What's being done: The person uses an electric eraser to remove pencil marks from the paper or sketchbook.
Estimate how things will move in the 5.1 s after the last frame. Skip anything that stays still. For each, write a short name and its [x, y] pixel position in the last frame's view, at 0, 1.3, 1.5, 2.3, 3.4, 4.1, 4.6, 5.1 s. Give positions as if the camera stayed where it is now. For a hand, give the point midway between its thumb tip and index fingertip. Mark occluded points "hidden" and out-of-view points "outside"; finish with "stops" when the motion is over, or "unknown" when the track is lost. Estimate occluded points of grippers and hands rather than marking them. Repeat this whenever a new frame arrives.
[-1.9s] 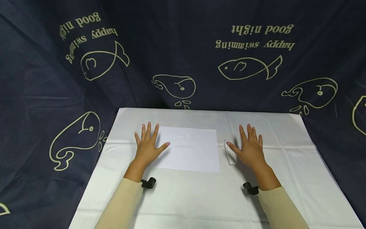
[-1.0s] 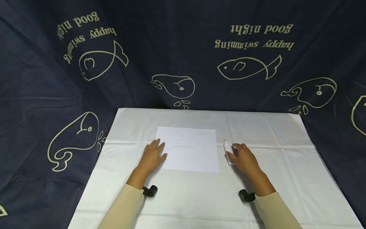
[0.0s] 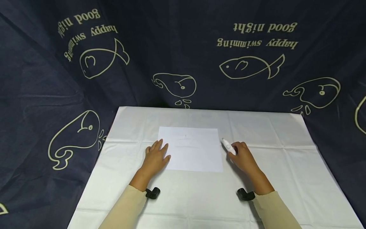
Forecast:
white electric eraser: [229, 147] [221, 153] stops
white sheet of paper: [189, 148] [197, 150] stops
left hand: [172, 150] [181, 153] [181, 153] unknown
right hand: [234, 150] [224, 154] [223, 155] stops

